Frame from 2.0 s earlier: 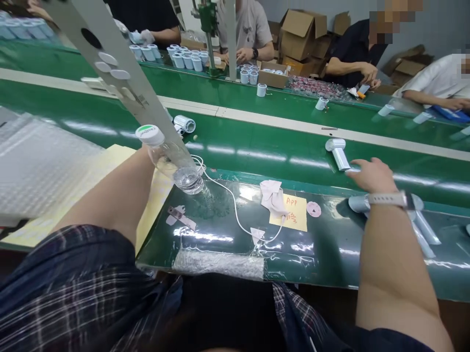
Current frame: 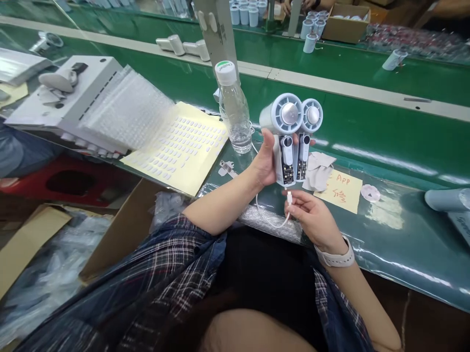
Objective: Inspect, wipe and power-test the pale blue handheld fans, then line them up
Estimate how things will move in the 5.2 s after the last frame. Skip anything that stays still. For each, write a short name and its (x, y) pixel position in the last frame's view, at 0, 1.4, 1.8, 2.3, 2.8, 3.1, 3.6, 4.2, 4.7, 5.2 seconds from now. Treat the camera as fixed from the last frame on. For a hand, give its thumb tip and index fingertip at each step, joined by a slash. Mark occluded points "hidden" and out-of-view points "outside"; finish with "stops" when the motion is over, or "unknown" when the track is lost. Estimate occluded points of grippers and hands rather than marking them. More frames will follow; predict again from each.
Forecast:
pale blue handheld fan: (285, 135) (285, 146) (282, 148) (302, 164) (315, 198) (310, 192) (307, 162) (311, 156) (315, 161) (313, 165)
pale blue handheld fan: (307, 135) (303, 141) (305, 143) (317, 164) (323, 202) (322, 198) (326, 162) (372, 175) (358, 170) (362, 177)
whitish wiping cloth: (319, 172) (319, 172) (319, 172) (335, 172) (337, 189) (334, 168) (308, 166) (284, 164) stops
white charging cable: (270, 221) (275, 206) (278, 208) (284, 200) stops
left hand: (271, 115)/(303, 132) (255, 132)/(296, 159) (258, 134)/(292, 159) (294, 145)/(304, 176) (318, 177)/(313, 209) (316, 170)/(313, 200) (290, 144)/(307, 177) (316, 176)/(317, 159) (324, 188)/(319, 167) (323, 189)/(316, 169)
right hand: (284, 207)/(283, 194) (300, 192)/(295, 206) (301, 195)/(294, 207) (345, 169)/(338, 168) (323, 187)/(309, 156) (322, 155)/(309, 164) (326, 156)/(315, 167) (337, 192)/(342, 177) (333, 191)/(332, 181) (333, 198)/(335, 186)

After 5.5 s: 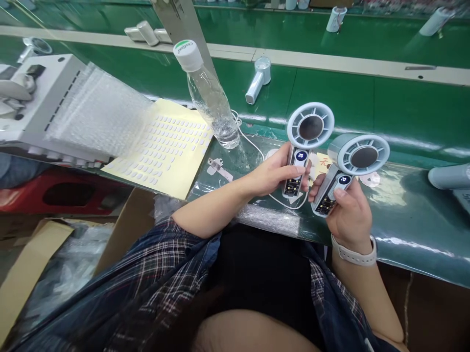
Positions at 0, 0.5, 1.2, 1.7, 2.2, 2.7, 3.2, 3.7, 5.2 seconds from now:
pale blue handheld fan: (303, 149) (306, 151) (306, 151) (287, 167) (294, 167) (291, 167) (291, 128) (313, 155) (322, 160)
pale blue handheld fan: (348, 171) (351, 170) (346, 173) (332, 181) (338, 182) (334, 181) (344, 177) (354, 177) (367, 174)
left hand: (312, 170)/(304, 156) (315, 174)/(306, 157) (313, 169)/(317, 150) (293, 161)/(305, 122) (307, 154)/(303, 144) (284, 125)/(298, 139) (310, 160)/(299, 144) (305, 155)/(314, 163) (311, 177)/(306, 163)
right hand: (332, 186)/(329, 178) (334, 184)/(333, 175) (304, 193)/(316, 168) (291, 198)/(308, 184) (299, 197)/(315, 184) (298, 195)/(314, 182) (353, 181)/(320, 176) (374, 175)/(331, 174) (380, 173)/(363, 164)

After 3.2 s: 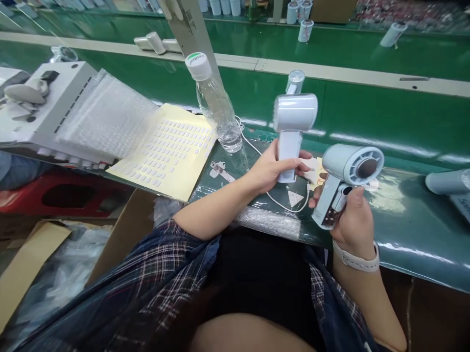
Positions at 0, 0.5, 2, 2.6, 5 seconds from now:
pale blue handheld fan: (292, 133) (313, 159) (323, 164) (320, 173) (242, 131)
pale blue handheld fan: (344, 180) (353, 181) (366, 178) (371, 193) hidden
left hand: (310, 164)/(300, 149) (307, 159)/(314, 167) (312, 179)/(307, 167) (316, 192)/(320, 172) (253, 173)/(252, 156)
right hand: (352, 184)/(320, 180) (371, 178)/(330, 178) (377, 177)/(362, 168) (331, 200)/(356, 174) unknown

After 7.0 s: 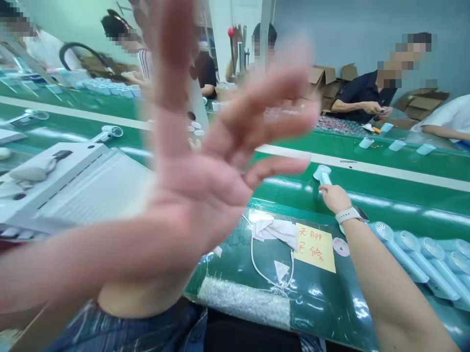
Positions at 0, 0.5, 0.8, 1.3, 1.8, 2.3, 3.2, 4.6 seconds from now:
pale blue handheld fan: (324, 178) (264, 228) (266, 229) (267, 217) (264, 224) (254, 218) (297, 249) (300, 242)
white charging cable: (256, 269) (256, 269) (263, 283) (261, 282) (259, 279) (263, 282) (261, 269) (261, 269)
right hand: (316, 186)/(318, 188) (296, 265)/(293, 257) (290, 258)/(292, 266) (287, 262)/(289, 265) (277, 263)/(275, 276) (283, 267)/(281, 274) (296, 265)/(300, 218) (308, 242)/(300, 226)

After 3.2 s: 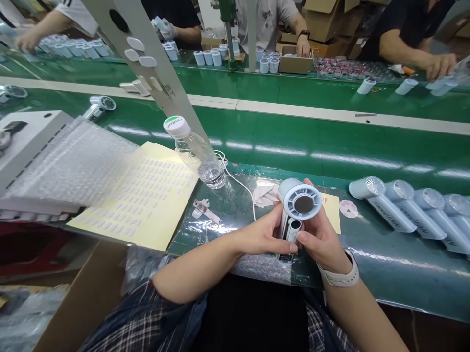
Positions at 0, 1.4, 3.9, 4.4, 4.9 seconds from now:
pale blue handheld fan: (296, 214) (300, 205) hidden (344, 236) (332, 226)
bubble wrap bag: (77, 166) (77, 166) (77, 166) (110, 169) (157, 172)
left hand: (306, 254)/(305, 213) (296, 231)/(296, 201) (85, 188)/(80, 181) unknown
right hand: (295, 229)/(302, 180) (310, 205)/(302, 189) unknown

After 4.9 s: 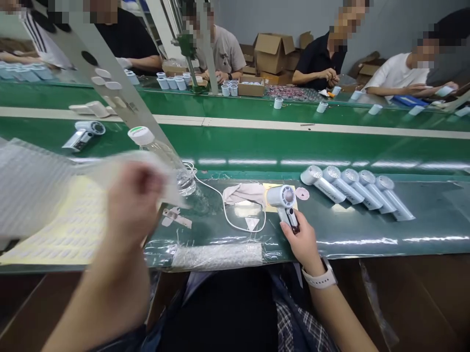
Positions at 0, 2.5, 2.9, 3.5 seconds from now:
pale blue handheld fan: (286, 206) (318, 183) (295, 208) (254, 216)
bubble wrap bag: (121, 176) outside (111, 186) (215, 205)
right hand: (282, 221)/(286, 212) (326, 192)/(330, 192) (297, 222)/(300, 225) (260, 229)/(260, 221)

